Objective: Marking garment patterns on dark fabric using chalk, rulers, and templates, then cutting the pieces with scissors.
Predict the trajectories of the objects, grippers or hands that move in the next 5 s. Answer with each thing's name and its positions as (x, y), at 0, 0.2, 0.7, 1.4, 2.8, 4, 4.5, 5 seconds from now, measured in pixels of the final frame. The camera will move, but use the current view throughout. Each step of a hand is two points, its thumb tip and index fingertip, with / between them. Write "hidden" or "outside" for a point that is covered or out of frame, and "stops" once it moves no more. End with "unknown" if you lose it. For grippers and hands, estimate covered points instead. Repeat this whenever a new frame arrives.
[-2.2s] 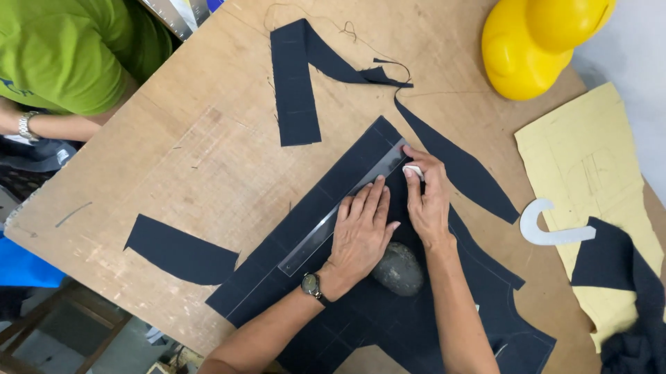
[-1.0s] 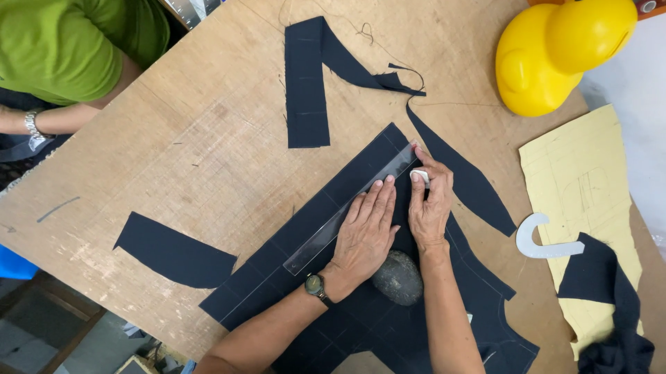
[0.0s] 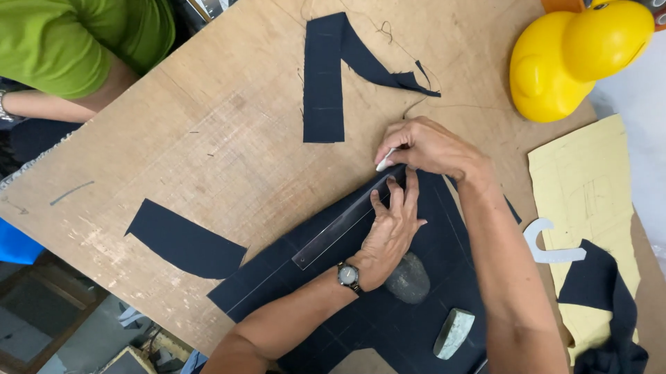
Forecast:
clear straight ruler: (349, 218) (350, 219) (359, 208) (352, 220) (274, 282) (233, 328) (215, 340) (215, 342)
white tailor's chalk: (386, 161) (384, 168) (416, 142) (345, 206) (330, 216) (281, 259) stops
large chalk-marked dark fabric panel: (395, 306) (395, 307) (398, 304) (387, 315) (375, 314) (360, 320) stops
left hand: (421, 219)/(404, 181) (420, 220)/(405, 180) (427, 217)/(410, 171) (424, 227)/(397, 203) (345, 282)/(328, 246) (315, 311)/(294, 278) (300, 320)/(282, 288) (299, 322)/(281, 291)
right hand: (382, 164)/(371, 164) (379, 171)/(373, 173) (420, 143)/(411, 141) (344, 203)/(341, 210) (330, 220)/(327, 217) (282, 262)/(273, 260) stops

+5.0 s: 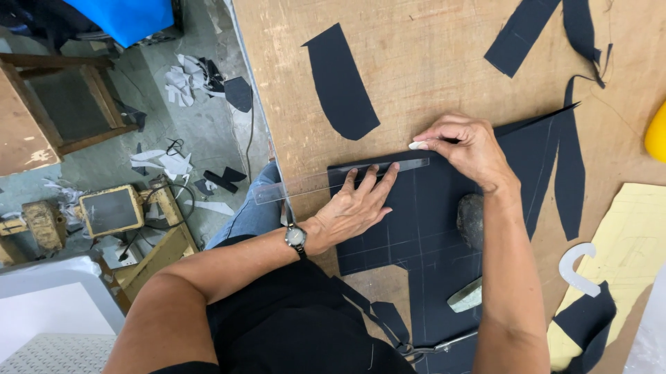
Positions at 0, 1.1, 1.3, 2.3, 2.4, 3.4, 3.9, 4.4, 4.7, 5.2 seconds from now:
clear straight ruler: (342, 178) (342, 178) (341, 180) (332, 180) (331, 183) (355, 51) stops
white tailor's chalk: (418, 145) (430, 142) (428, 143) (364, 158) (367, 160) (395, 334) outside stops
large chalk-marked dark fabric panel: (439, 234) (438, 232) (438, 232) (425, 229) (422, 233) (436, 235) stops
metal tailor's scissors: (437, 348) (437, 348) (437, 348) (437, 348) (437, 348) (437, 348) (437, 348) (439, 343) (468, 371) (479, 373)
bunch of thin dark fabric strips: (383, 317) (383, 317) (383, 317) (383, 317) (383, 317) (383, 317) (383, 317) (383, 317) (383, 317) (394, 326)
left hand: (390, 209)/(389, 176) (387, 206)/(391, 175) (385, 206)/(389, 175) (382, 204)/(388, 177) (381, 205)/(385, 180) (427, 192)/(444, 158) (395, 257)/(416, 237) (394, 255)/(412, 239) (407, 267)/(422, 252) (412, 368)/(434, 349)
right hand: (414, 148)/(413, 141) (427, 147)/(426, 138) (426, 147)/(425, 139) (362, 160)/(360, 156) (364, 160)/(361, 157) (402, 362)/(404, 368) outside (411, 357)/(433, 359) outside outside

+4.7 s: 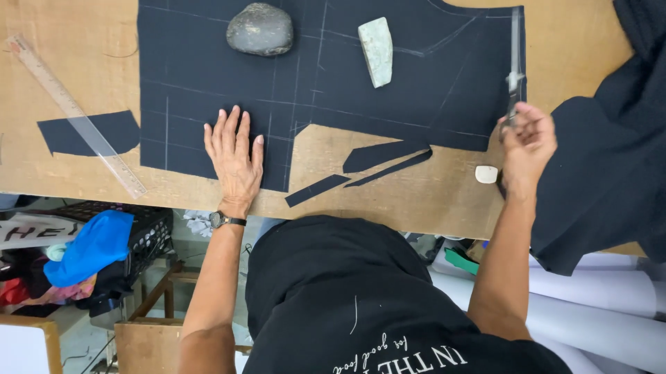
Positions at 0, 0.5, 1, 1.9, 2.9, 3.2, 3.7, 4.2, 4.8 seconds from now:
large chalk-marked dark fabric panel: (307, 78) (307, 78) (307, 78) (307, 78) (307, 78) (311, 69) (310, 72) outside outside
metal tailor's scissors: (514, 83) (548, 63) stops
dark round stone: (260, 30) (260, 30) (260, 30) (270, 30) outside stops
pale green stone: (376, 52) (376, 52) (376, 52) (336, 136) (336, 162) stops
bunch of thin dark fabric strips: (367, 163) (380, 160) (317, 163) (37, 48) stops
left hand: (258, 135)/(247, 114) (377, 171)/(376, 136) (288, 193)/(300, 189) (269, 57)/outside outside outside outside outside (224, 46)/(239, 43)
right hand: (507, 128)/(520, 106) (492, 117)/(488, 108) (372, 132)/(370, 122) (316, 147)/(329, 119) (494, 40)/(516, 11) (487, 34)/(506, 2) (486, 41)/(492, 36) outside (471, 103)/(462, 84)

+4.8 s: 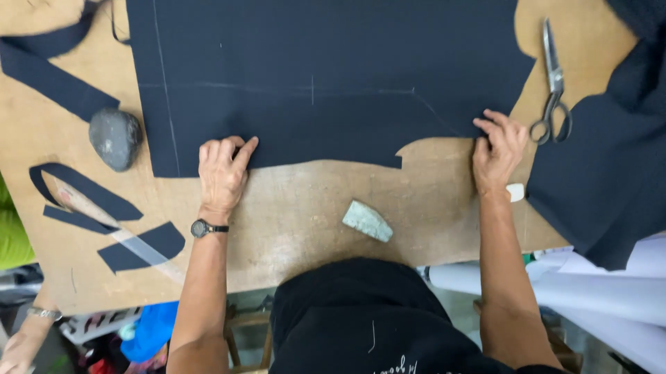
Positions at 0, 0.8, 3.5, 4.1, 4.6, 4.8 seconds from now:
large chalk-marked dark fabric panel: (312, 68) (316, 92) stops
white French curve template: hidden hidden hidden (407, 152) (429, 127) (427, 129)
left hand: (243, 147)/(255, 141) (288, 195)/(277, 161) unknown
right hand: (487, 133)/(474, 121) (499, 154)/(484, 136) (492, 170)/(501, 156) (428, 184)/(435, 165) (464, 159)/(460, 147) (450, 166)/(462, 151)

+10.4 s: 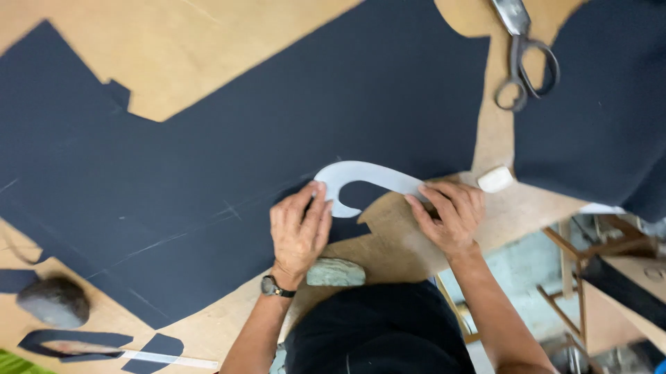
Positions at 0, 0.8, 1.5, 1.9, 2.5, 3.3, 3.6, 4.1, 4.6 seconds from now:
white tailor's chalk: (494, 180) (494, 180) (494, 180) (494, 180) (491, 180) (446, 175) (424, 174) (416, 171) (360, 153)
white French curve template: (360, 171) (356, 170) (363, 171) (364, 171) (371, 174) (366, 175) (362, 174) (358, 172) (342, 169)
left hand: (330, 203)/(326, 189) (326, 202)/(320, 187) (334, 202)/(339, 184) (363, 212)/(385, 184) (390, 229)/(396, 186) (390, 228)/(394, 187) (390, 231)/(394, 187) (391, 231)/(389, 186) (387, 231)/(380, 186)
right hand: (410, 195)/(420, 188) (407, 194)/(418, 188) (410, 194)/(420, 189) (411, 195)/(421, 188) (484, 184)/(502, 169) (439, 190)/(439, 181) (428, 188)/(418, 183) (415, 184)/(406, 184) (356, 165)/(346, 170)

